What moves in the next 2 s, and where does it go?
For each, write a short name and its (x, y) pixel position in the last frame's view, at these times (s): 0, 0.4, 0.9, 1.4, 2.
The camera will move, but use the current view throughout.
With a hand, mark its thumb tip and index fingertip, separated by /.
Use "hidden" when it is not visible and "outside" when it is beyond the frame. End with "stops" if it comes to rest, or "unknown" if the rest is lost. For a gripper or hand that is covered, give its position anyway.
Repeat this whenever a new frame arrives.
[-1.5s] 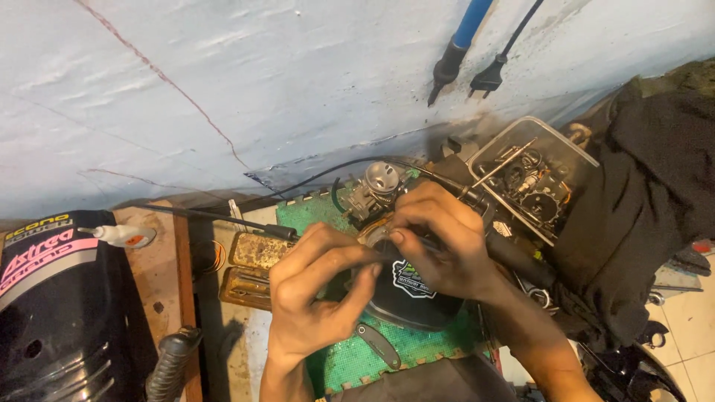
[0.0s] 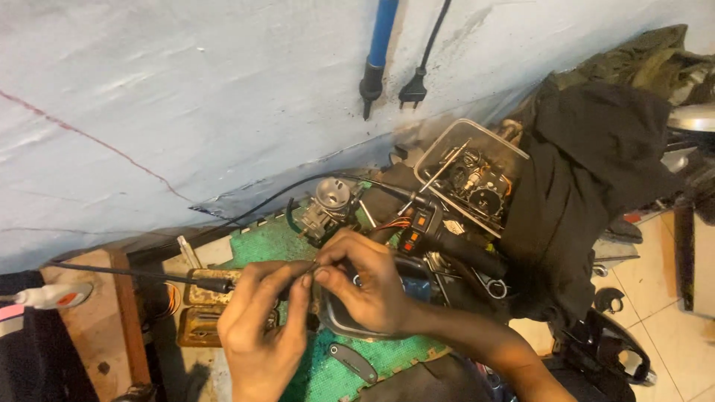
small dark part: (314, 267) (318, 270) (314, 279) (319, 287) (309, 287)
left hand: (302, 278)/(296, 266) (297, 279)/(287, 266) (298, 287)/(294, 277) (308, 295)/(303, 285) (304, 299)/(292, 290)
right hand: (319, 273)/(322, 265) (331, 275)/(335, 256) (325, 282)/(322, 264) (330, 285)/(331, 273) (325, 292)/(325, 271)

